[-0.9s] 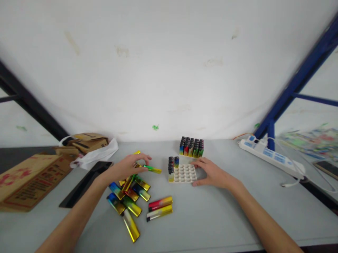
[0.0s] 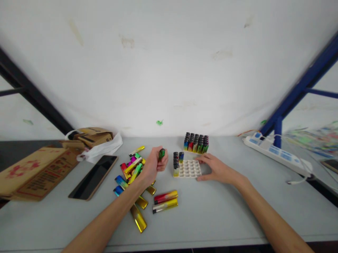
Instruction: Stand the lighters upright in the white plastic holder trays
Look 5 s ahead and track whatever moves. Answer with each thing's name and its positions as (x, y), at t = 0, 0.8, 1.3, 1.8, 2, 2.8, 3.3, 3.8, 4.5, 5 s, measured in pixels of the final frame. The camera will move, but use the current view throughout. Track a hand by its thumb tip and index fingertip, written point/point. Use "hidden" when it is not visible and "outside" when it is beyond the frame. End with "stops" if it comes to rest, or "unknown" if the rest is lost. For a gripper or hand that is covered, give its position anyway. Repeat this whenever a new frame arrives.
green-gold lighter: (162, 155) (174, 148) (182, 159) (182, 160) (182, 160) (182, 160) (182, 160) (182, 160) (182, 160) hidden
silver-gold lighter: (137, 151) (137, 151) (137, 151) (138, 149) (138, 148) (160, 152) (160, 156) (161, 157) (187, 153) (182, 161)
left hand: (165, 148)/(162, 161) (179, 141)/(180, 144) (185, 159)/(186, 159) (156, 145)/(156, 142) (140, 148)/(136, 148) (165, 146)/(164, 155) (163, 150)/(161, 161) (164, 147)/(166, 153) (188, 153)/(188, 151) (186, 161)/(186, 160)

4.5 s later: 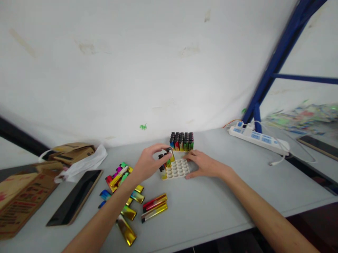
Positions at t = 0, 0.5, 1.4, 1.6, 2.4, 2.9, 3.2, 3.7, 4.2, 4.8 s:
silver-gold lighter: (171, 155) (168, 163) (169, 166) (169, 166) (169, 166) (169, 166) (169, 166) (169, 166) hidden hidden
green-gold lighter: (123, 165) (123, 165) hidden hidden (118, 151) (147, 156) (147, 161) (148, 155) (168, 168) (170, 169)
left hand: (171, 155)/(172, 153) (171, 163)/(172, 162) (150, 153)/(151, 149) (127, 164)/(129, 159) (126, 151)/(126, 148) (149, 147)/(148, 161) (151, 156)/(147, 166) (151, 149)/(153, 152) (170, 168)/(172, 165) (164, 169)/(167, 156)

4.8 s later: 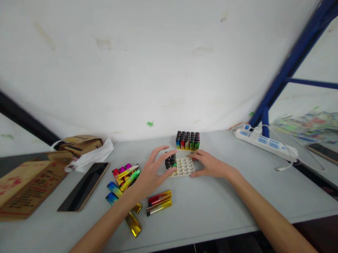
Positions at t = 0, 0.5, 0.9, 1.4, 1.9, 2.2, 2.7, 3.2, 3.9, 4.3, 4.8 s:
silver-gold lighter: (128, 171) (126, 167) (146, 149) (149, 155) (173, 164) (175, 165) (173, 170) stops
green-gold lighter: (130, 180) (130, 180) (130, 180) (130, 180) (130, 180) (130, 180) (130, 180) (131, 175) (147, 158) (148, 160) (150, 159)
left hand: (171, 166)/(174, 154) (135, 164)/(132, 165) (148, 139)/(152, 149) (151, 150)/(150, 160) (174, 159)/(176, 157) (177, 169)/(178, 166) (172, 170)/(177, 157) (136, 176)/(137, 172) (150, 151)/(148, 164) (150, 153)/(150, 165) (152, 152)/(153, 161)

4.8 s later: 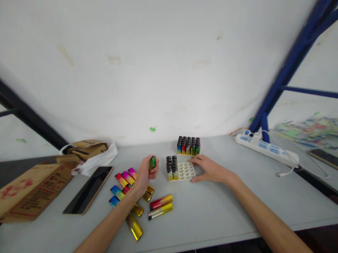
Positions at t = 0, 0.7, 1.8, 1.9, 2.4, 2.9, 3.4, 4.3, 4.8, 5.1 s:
green-gold lighter: (153, 163) (179, 158) stops
red-gold lighter: (161, 202) (161, 202) (161, 202) (163, 201) (161, 188) (151, 173) (152, 150) (153, 159) (152, 160) (151, 153)
silver-gold lighter: (161, 211) (161, 211) (161, 211) (164, 209) (162, 193) (161, 189) stops
green-gold lighter: (150, 190) (150, 190) (145, 185) (145, 184) (150, 174) (154, 180) stops
green-gold lighter: (137, 209) (137, 209) (131, 202) (130, 201) (133, 193) (137, 194) (142, 196) stops
silver-gold lighter: (134, 226) (134, 226) (134, 226) (133, 221) (128, 199) (144, 204) (138, 202) stops
blue-gold lighter: (146, 196) (146, 196) (140, 189) (140, 189) (144, 177) (146, 180) (149, 183) stops
red-gold lighter: (126, 190) (126, 190) (126, 190) (131, 192) (135, 184) (138, 186) (142, 187) stops
left hand: (155, 156)/(156, 165) (181, 155)/(181, 154) (162, 202)/(163, 193) (164, 213)/(169, 196) (162, 196)/(165, 185) (159, 176)/(160, 170) (160, 147)/(159, 149) (161, 155)/(155, 167) (159, 152)/(155, 161) (160, 145)/(156, 154)

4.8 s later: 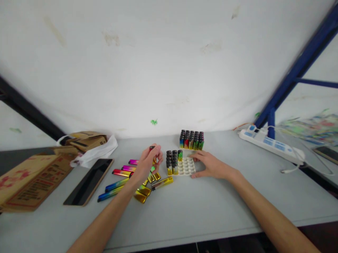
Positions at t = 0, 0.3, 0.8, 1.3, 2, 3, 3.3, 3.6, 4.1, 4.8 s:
red-gold lighter: (154, 153) (153, 146) (180, 152) (180, 157) (179, 158) stops
silver-gold lighter: (162, 183) (162, 183) (162, 183) (162, 183) (162, 183) (148, 156) (152, 150) (155, 154) stops
left hand: (161, 146)/(157, 155) (163, 139)/(159, 147) (188, 144)/(188, 150) (185, 157)/(185, 157) (186, 157)/(190, 156) (152, 155)/(151, 153) (157, 144)/(156, 144) (160, 151)/(155, 163) (160, 154)/(155, 164) (159, 151)/(155, 159)

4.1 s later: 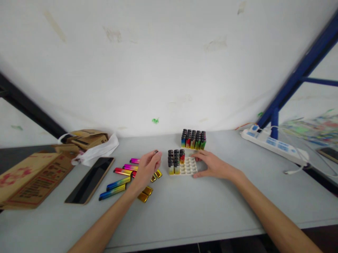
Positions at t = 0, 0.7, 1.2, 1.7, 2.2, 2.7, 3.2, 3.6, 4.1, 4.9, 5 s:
silver-gold lighter: (156, 154) (154, 153) (180, 152) (182, 161) stops
green-gold lighter: (158, 174) (158, 174) (158, 174) (158, 174) (158, 174) (157, 169) (159, 154) (157, 157) (154, 159) (158, 154) (169, 159)
pink-gold lighter: (136, 161) (136, 161) (136, 161) (136, 161) (145, 162) (143, 153) (145, 152) stops
left hand: (161, 153)/(156, 163) (161, 150)/(157, 158) (183, 148)/(182, 146) (185, 159)/(185, 159) (162, 158)/(161, 156) (158, 175)/(159, 161) (165, 154)/(166, 148) (164, 157)/(161, 150) (157, 151)/(156, 165) (162, 149)/(163, 152) (173, 153)/(174, 154)

